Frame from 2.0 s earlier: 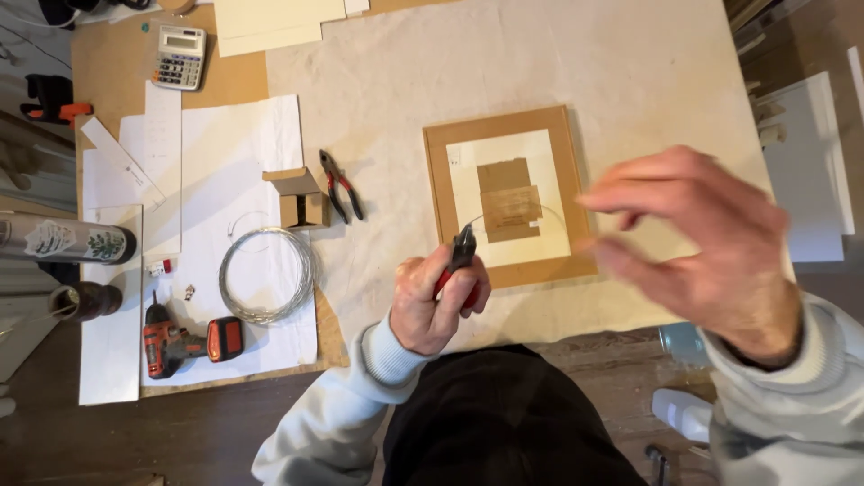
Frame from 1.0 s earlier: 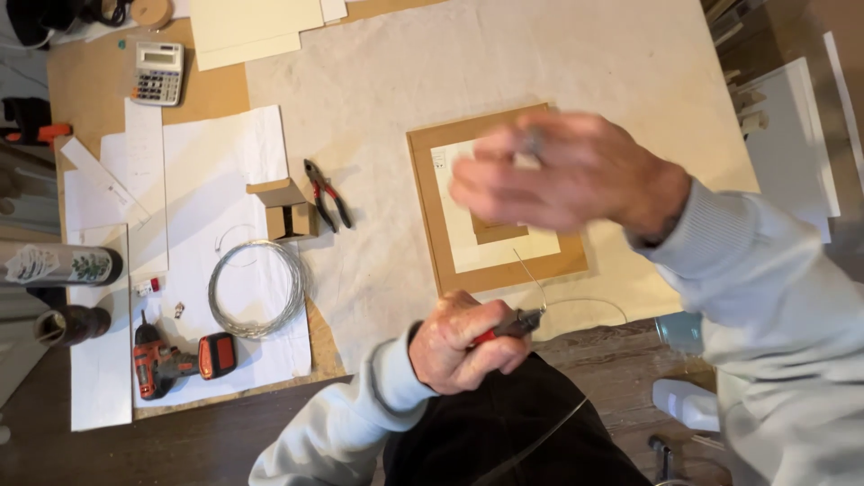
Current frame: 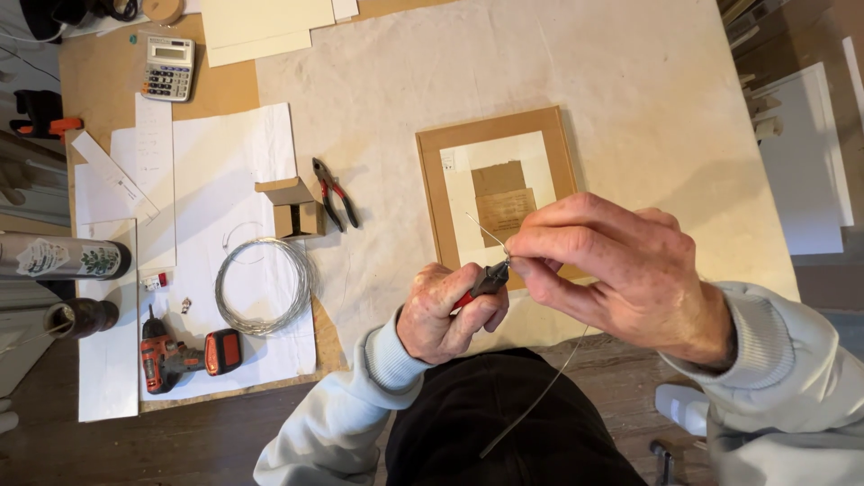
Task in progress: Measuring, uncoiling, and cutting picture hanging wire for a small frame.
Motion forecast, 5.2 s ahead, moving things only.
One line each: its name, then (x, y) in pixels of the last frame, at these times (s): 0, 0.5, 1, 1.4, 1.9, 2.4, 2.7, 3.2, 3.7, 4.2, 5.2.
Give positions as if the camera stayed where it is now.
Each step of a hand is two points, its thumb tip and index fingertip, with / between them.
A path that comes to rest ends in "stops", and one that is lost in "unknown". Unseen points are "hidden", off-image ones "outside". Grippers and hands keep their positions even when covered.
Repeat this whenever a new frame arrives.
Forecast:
small red-handled pliers: (483, 285) (483, 277) (470, 266) (482, 265) (490, 267) stops
cut length of silver wire: (583, 335) (633, 357) (599, 370) (617, 341) (635, 343) (594, 276) (596, 362) (604, 393) (648, 373) (649, 378) (651, 357)
left hand: (491, 299)/(475, 261) (487, 294)/(479, 259) (478, 277)/(469, 281) (491, 277)/(472, 290) (500, 280)/(485, 288) (502, 286)/(489, 294) (502, 281)/(492, 293) stops
right hand: (513, 267)/(518, 244) (513, 248)/(516, 222) (521, 257)/(514, 268) (524, 263)/(527, 226) (531, 242)/(530, 229) (539, 265)/(545, 215) (540, 249)/(546, 222) (538, 246)/(543, 225) (533, 263)/(533, 233) (539, 256)/(550, 228) (553, 241)/(543, 217)

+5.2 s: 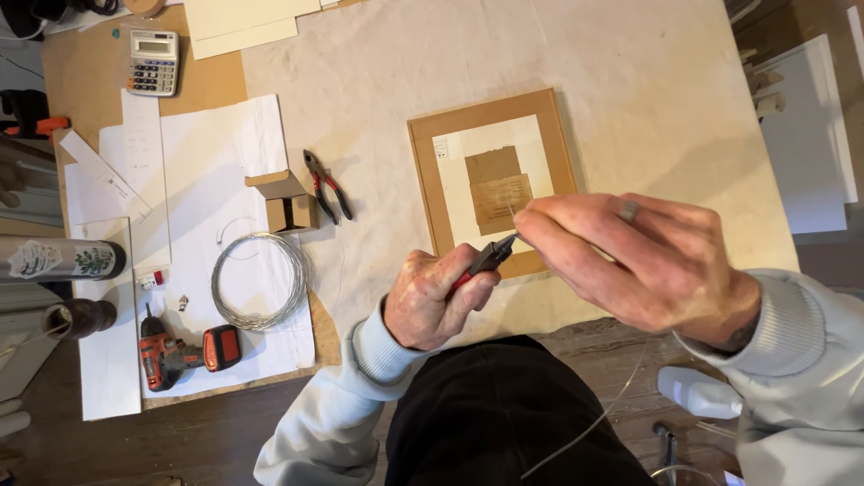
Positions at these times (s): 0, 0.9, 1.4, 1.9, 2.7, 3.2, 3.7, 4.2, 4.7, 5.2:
small red-handled pliers: (483, 262) (475, 260) (478, 258) (476, 259) (480, 260) (481, 257) (478, 250) (481, 252) (475, 247) (482, 237)
cut length of silver wire: (643, 354) (622, 349) (625, 340) (636, 340) (612, 353) (616, 342) (525, 216) (650, 339) (638, 295) (630, 240)
left hand: (490, 276)/(482, 282) (487, 270)/(475, 283) (484, 272)/(472, 280) (484, 270)/(476, 279) (488, 272)/(480, 280) (489, 270)/(477, 280) (487, 262)/(475, 274) (490, 265)/(476, 272) (480, 251)/(492, 272) (413, 223)/(469, 219)
right hand: (542, 236)/(530, 212) (522, 251)/(526, 220) (519, 251)/(530, 198) (537, 230)/(523, 207) (523, 267)/(519, 237) (517, 244)/(529, 220) (517, 242)/(533, 203) (531, 231)/(526, 231) (493, 255)/(458, 231) (472, 246)/(461, 240)

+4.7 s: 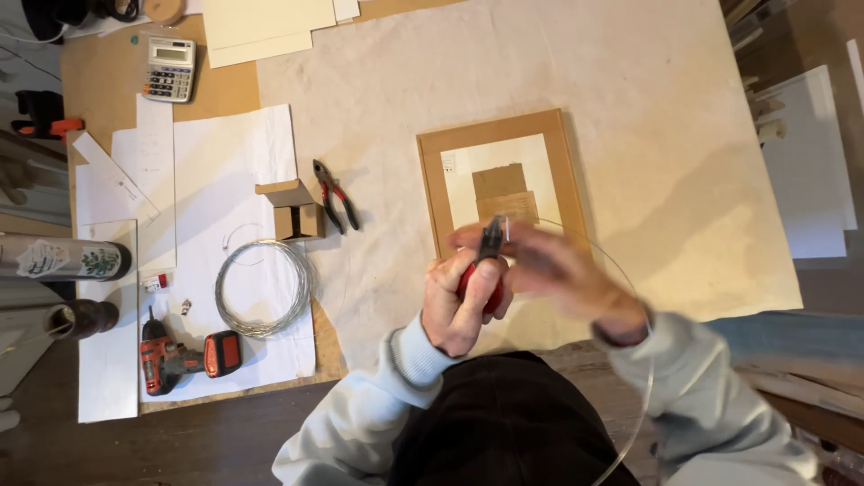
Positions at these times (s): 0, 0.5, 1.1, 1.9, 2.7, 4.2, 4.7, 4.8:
small red-handled pliers: (485, 258) (490, 248) (509, 282) (493, 246) (471, 262) (440, 293) (445, 290) (439, 295)
cut length of silver wire: (647, 311) (639, 256) (631, 237) (468, 240) (431, 224) (481, 89) (479, 90) (445, 95)
left hand: (490, 262)/(500, 283) (422, 232)/(477, 230) (470, 274)/(480, 263) (453, 237)/(456, 224) (441, 260)/(437, 226) (412, 292)/(403, 265) (411, 287)/(404, 258) (407, 289)/(399, 264)
right hand: (503, 267)/(468, 241) (481, 257)/(469, 250) (506, 299)/(520, 309) (489, 256)/(487, 243) (468, 276)/(470, 257) (435, 306)/(436, 287) (435, 303)/(444, 295) (423, 303)/(433, 304)

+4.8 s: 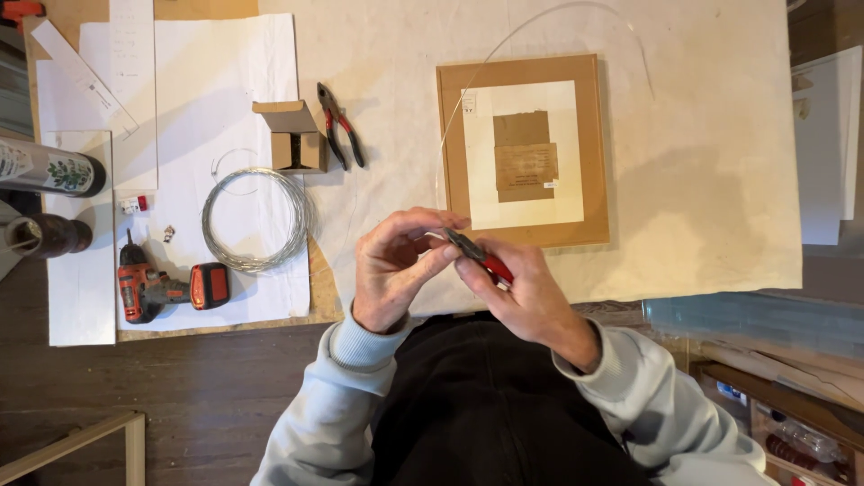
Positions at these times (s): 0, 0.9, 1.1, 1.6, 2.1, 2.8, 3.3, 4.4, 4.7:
small red-handled pliers: (479, 257) (461, 284) (500, 247) (485, 271) (428, 309) (338, 344) (291, 282) (384, 263) (384, 263)
large red and black pliers: (337, 123) (337, 123) (337, 123) (337, 123) (337, 123) (337, 123) (337, 123) (343, 107) (388, 112)
cut length of silver wire: (529, 20) (439, 146) (392, 132) (410, 297) (407, 332) (331, 322) (182, 319) (259, 206) (264, 160)
left hand: (451, 249)/(446, 221) (423, 278)/(423, 266) (434, 273)/(434, 262) (447, 307)/(442, 295) (413, 344)/(408, 336) (338, 371)/(333, 366) (265, 377)/(260, 373) (249, 315)/(247, 306) (257, 302)/(255, 293)
right hand: (461, 264)/(470, 265) (459, 291)/(456, 276) (477, 273)/(461, 262) (458, 295)/(458, 290) (419, 333)/(416, 327) (344, 348)/(356, 359) (308, 289)/(312, 284) (358, 142)/(367, 99) (397, 102)/(398, 116)

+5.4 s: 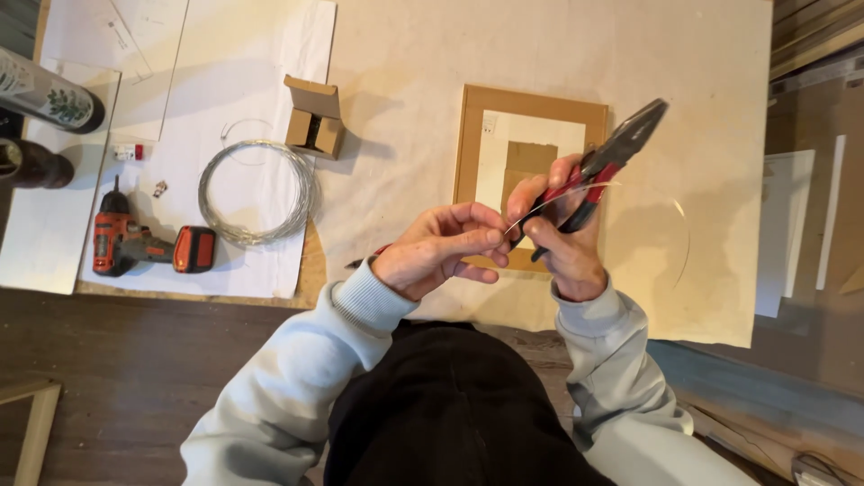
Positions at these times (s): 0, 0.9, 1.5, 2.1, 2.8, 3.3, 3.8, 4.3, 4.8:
large red and black pliers: (594, 173) (597, 197) (591, 199) (615, 200) (627, 208) (626, 214) (624, 215) (606, 211) (504, 199)
cut length of silver wire: (614, 184) (717, 304) (741, 337) (760, 332) (770, 342) (773, 347) (775, 350) (779, 346) (654, 198)
left hand: (489, 235)/(499, 231) (538, 194)/(540, 185) (591, 226)/(595, 214) (604, 241)/(600, 232) (613, 253)/(619, 245) (618, 257)/(624, 250) (620, 260)/(625, 250) (609, 246)/(616, 247) (489, 203)/(489, 201)
right hand: (525, 223)/(553, 181) (570, 200)/(568, 187) (577, 182)/(577, 162) (592, 165)/(615, 152) (586, 143)/(622, 162) (570, 168)/(613, 163) (583, 159)/(617, 167) (558, 155)/(597, 166) (471, 200)/(488, 187)

